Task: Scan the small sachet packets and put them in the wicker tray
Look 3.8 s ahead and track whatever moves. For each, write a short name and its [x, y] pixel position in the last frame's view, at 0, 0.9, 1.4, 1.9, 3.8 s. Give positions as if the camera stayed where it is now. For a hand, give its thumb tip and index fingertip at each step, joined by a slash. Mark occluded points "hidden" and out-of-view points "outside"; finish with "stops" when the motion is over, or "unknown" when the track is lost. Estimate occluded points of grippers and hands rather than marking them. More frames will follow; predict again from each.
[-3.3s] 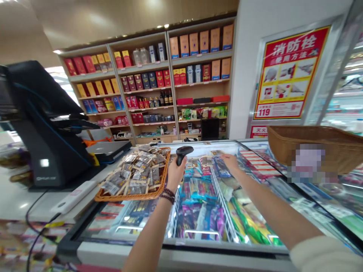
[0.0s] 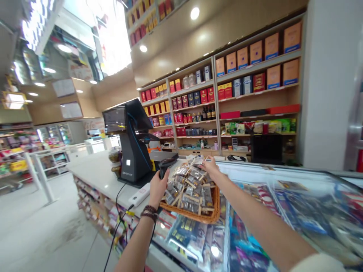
black handheld barcode scanner: [166, 165] [251, 180] [256, 190] [258, 190] [221, 170]
left hand: [169, 169]/[166, 177] [258, 186]/[251, 194] [260, 195]/[257, 201] [263, 197]/[260, 202] [225, 178]/[223, 181]
right hand: [200, 160]/[201, 154] [322, 196]/[323, 193] [292, 183]/[306, 188] unknown

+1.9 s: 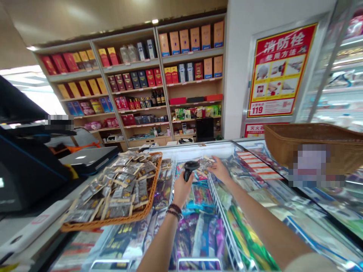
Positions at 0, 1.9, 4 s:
black handheld barcode scanner: [190, 168] [153, 160] [176, 172]
left hand: [192, 173]/[191, 178] [156, 168]/[156, 170] [179, 176]/[178, 181]

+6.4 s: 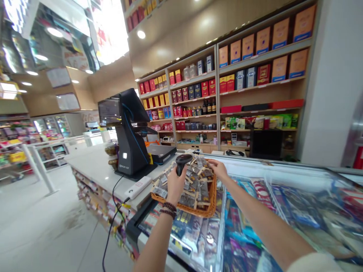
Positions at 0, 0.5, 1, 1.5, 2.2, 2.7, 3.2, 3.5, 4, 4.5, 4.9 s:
black handheld barcode scanner: [182, 161] [189, 168] [217, 173] [258, 194] [266, 193] [271, 196] [232, 172] [194, 156] [177, 166] [219, 165] [258, 185]
small clear sachet packet: hidden hidden [232, 179] [285, 199] [291, 194] [291, 193] [272, 181] [223, 157] [203, 164] hidden hidden
left hand: [186, 165]/[184, 173] [193, 172]/[191, 179] [221, 180]/[218, 183] [264, 199]/[260, 205] [273, 204]/[267, 210] [278, 207]/[270, 214] [239, 178]/[233, 187] [199, 161]/[196, 169] [181, 169]/[179, 178] [225, 170]/[220, 179] [264, 192]/[260, 201]
right hand: [210, 164]/[207, 162] [227, 171]/[230, 172] [229, 180]/[235, 182] [290, 200]/[292, 201] [295, 198]/[295, 197] [296, 197]/[295, 196] [274, 182]/[274, 181] [225, 159]/[224, 157] [209, 167]/[205, 165] [262, 169]/[258, 166] [289, 201]/[295, 201]

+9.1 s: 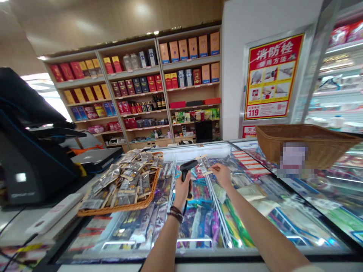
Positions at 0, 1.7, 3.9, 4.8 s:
black handheld barcode scanner: [187, 167] [183, 167] [178, 171] [187, 167]
left hand: [191, 170]/[190, 180] [188, 169]/[186, 179] [179, 174]/[178, 178] [190, 171]/[189, 177]
right hand: [210, 168]/[211, 169] [204, 167]/[206, 170] [197, 149]/[198, 149] [209, 170]/[212, 165]

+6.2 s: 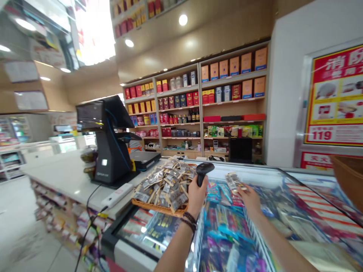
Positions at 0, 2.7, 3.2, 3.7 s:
black handheld barcode scanner: [203, 170] [283, 183] [308, 198] [273, 205]
small clear sachet packet: [234, 183] [207, 186] stops
left hand: [208, 175]/[205, 183] [242, 190]/[236, 181] [276, 210]/[269, 201] [313, 257]/[292, 244]
right hand: [235, 186]/[238, 183] [274, 187]/[275, 189] [299, 203]/[296, 209] outside

